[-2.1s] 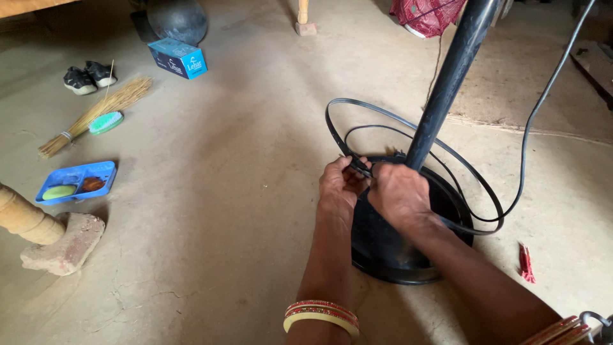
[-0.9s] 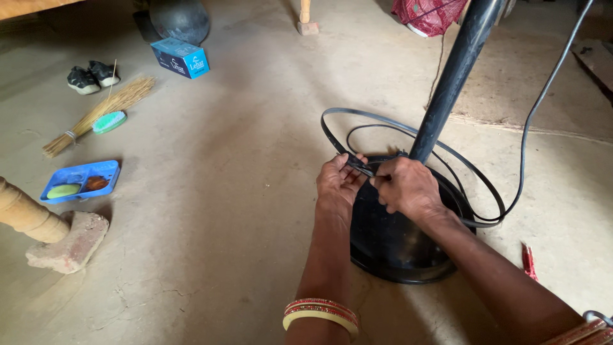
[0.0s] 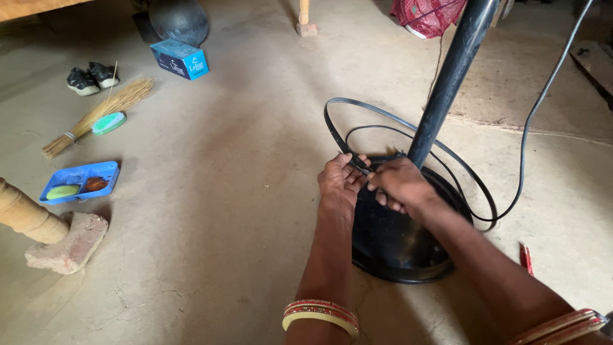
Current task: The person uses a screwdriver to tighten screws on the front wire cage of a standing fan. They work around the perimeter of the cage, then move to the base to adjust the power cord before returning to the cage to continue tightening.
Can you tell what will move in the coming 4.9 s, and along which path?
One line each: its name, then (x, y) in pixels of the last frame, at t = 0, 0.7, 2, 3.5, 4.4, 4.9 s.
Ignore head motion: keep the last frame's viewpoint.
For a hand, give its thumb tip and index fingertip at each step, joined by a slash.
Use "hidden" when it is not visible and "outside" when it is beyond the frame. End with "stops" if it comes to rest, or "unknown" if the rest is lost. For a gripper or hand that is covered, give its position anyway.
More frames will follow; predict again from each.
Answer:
black fan cage rim ring: (356, 162) (355, 160) (357, 156) (362, 199) (393, 231) (414, 251)
green-handled screwdriver: (371, 172) (373, 171) (386, 182) (412, 171) (476, 235) (506, 272)
left hand: (347, 154)/(351, 155) (342, 152)/(347, 152) (346, 149)/(351, 150) (336, 175)/(347, 184) (372, 210)/(374, 210) (385, 230)/(392, 226)
right hand: (372, 178)/(371, 187) (376, 177)/(374, 176) (373, 169)/(371, 179) (400, 189)/(407, 197) (444, 237)/(447, 245) (473, 263)/(478, 267)

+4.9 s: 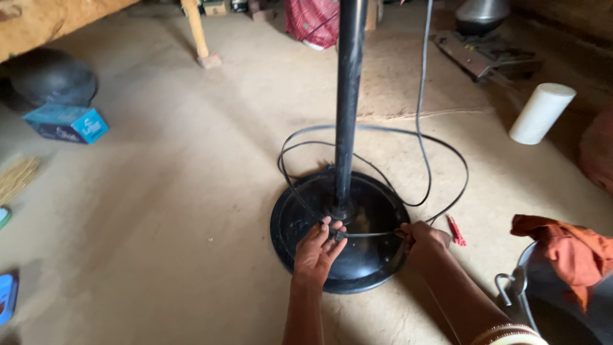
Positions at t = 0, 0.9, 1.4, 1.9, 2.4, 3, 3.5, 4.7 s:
black fan cage rim ring: (354, 235) (358, 205) (360, 190) (377, 160) (379, 139) (383, 87) (362, 41) (332, 26)
green-handled screwdriver: (430, 225) (444, 192) (455, 175) (488, 153) (484, 133) (526, 82) (527, 30) (480, 43)
left hand: (323, 226)/(329, 220) (324, 202)/(327, 184) (322, 192)/(323, 172) (338, 160)/(336, 138) (340, 142)/(335, 118) (325, 92)/(322, 65) (306, 45)/(298, 22) (282, 17)/outside
right hand: (405, 227)/(409, 229) (418, 188)/(423, 187) (422, 170)/(427, 167) (456, 133)/(463, 135) (462, 111)/(456, 110) (499, 47)/(488, 49) outside (457, 12)/(451, 14)

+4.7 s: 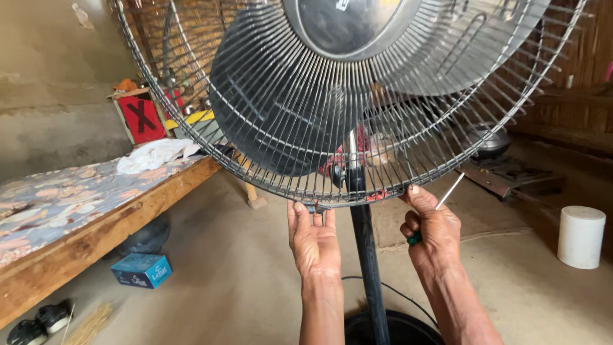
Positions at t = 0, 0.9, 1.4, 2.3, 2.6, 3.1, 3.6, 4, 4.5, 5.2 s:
black fan cage rim ring: (330, 205) (332, 202) (334, 204) (326, 203) (327, 203) (325, 199) (322, 201) (321, 196) (322, 194) (318, 191)
green-handled screwdriver: (437, 208) (440, 204) (441, 205) (405, 217) (400, 219) (401, 218) (403, 214) (396, 210) (388, 208) (380, 206)
left hand: (297, 205)/(293, 190) (300, 204)/(290, 190) (301, 205)/(285, 191) (295, 202)/(293, 191) (295, 202)/(292, 191) (294, 197)/(290, 188) (292, 196)/(289, 186) (305, 199)/(286, 183) (314, 197)/(286, 183) (313, 196)/(288, 178)
right hand: (413, 190)/(411, 191) (415, 184)/(412, 187) (417, 182)/(415, 183) (386, 194)/(375, 201) (374, 197)/(370, 203) (376, 196)/(372, 201) (373, 195)/(371, 201) (367, 190)/(365, 194) (364, 191)/(362, 194) (346, 192)/(359, 197)

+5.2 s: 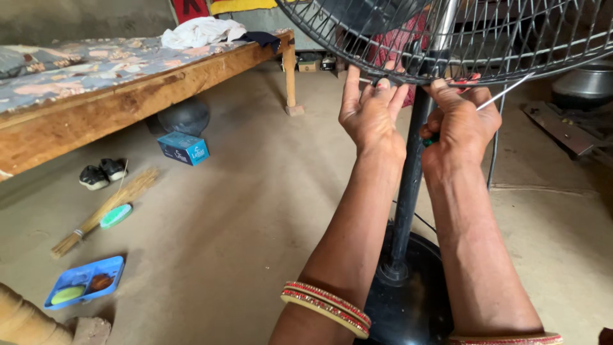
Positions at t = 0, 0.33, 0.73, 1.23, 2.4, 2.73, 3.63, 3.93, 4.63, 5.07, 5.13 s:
black fan cage rim ring: (397, 79) (393, 80) (399, 82) (401, 83) (403, 82) (400, 81) (398, 88) (393, 74) (385, 71) (395, 61) (395, 60)
green-handled screwdriver: (477, 108) (473, 109) (479, 109) (478, 112) (490, 116) (499, 120) (503, 121) (501, 115) (411, 140) (436, 100) (438, 100)
left hand: (388, 85)/(360, 59) (386, 86)/(360, 63) (387, 87)/(361, 63) (375, 82)/(371, 60) (380, 84)/(371, 62) (375, 85)/(364, 64) (377, 91)/(361, 67) (373, 78)/(360, 55) (367, 71)/(350, 45) (374, 61)/(361, 35) (374, 61)/(362, 36)
right hand: (436, 84)/(451, 93) (435, 89)/(450, 85) (437, 81)/(456, 79) (437, 87)/(455, 84) (467, 87)/(458, 89) (475, 84)/(472, 82) (472, 88)/(476, 84) (474, 79)/(477, 71) (415, 143)/(407, 130) (433, 103)/(434, 91) (434, 98)/(437, 87)

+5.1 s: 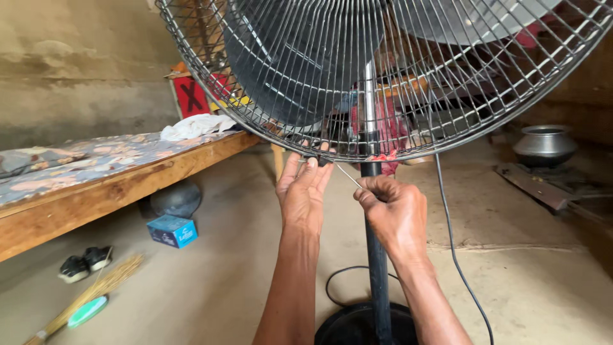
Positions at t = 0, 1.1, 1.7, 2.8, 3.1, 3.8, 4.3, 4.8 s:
green-handled screwdriver: (364, 191) (356, 188) (356, 189) (355, 187) (353, 184) (352, 184) (351, 185) (355, 196)
right hand: (359, 190)/(363, 181) (351, 191)/(353, 180) (349, 190)/(351, 182) (349, 189)/(349, 181) (345, 187)/(350, 178) (344, 185)/(347, 176) (348, 183)/(346, 188) (350, 189)/(347, 189)

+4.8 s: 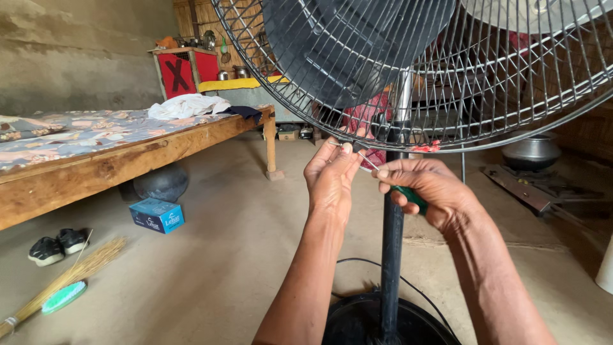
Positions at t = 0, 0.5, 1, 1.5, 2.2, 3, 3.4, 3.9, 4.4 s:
green-handled screwdriver: (391, 182) (387, 168) (382, 182) (384, 170) (390, 163) (396, 170) (401, 167) (394, 171) (399, 168)
right hand: (386, 175)/(381, 175) (389, 173)/(388, 166) (381, 174)/(372, 178) (378, 170)/(388, 181) (395, 167)/(395, 162) (393, 177)/(391, 175) (396, 173)/(396, 158) (402, 169)/(389, 171) (394, 171)/(395, 164)

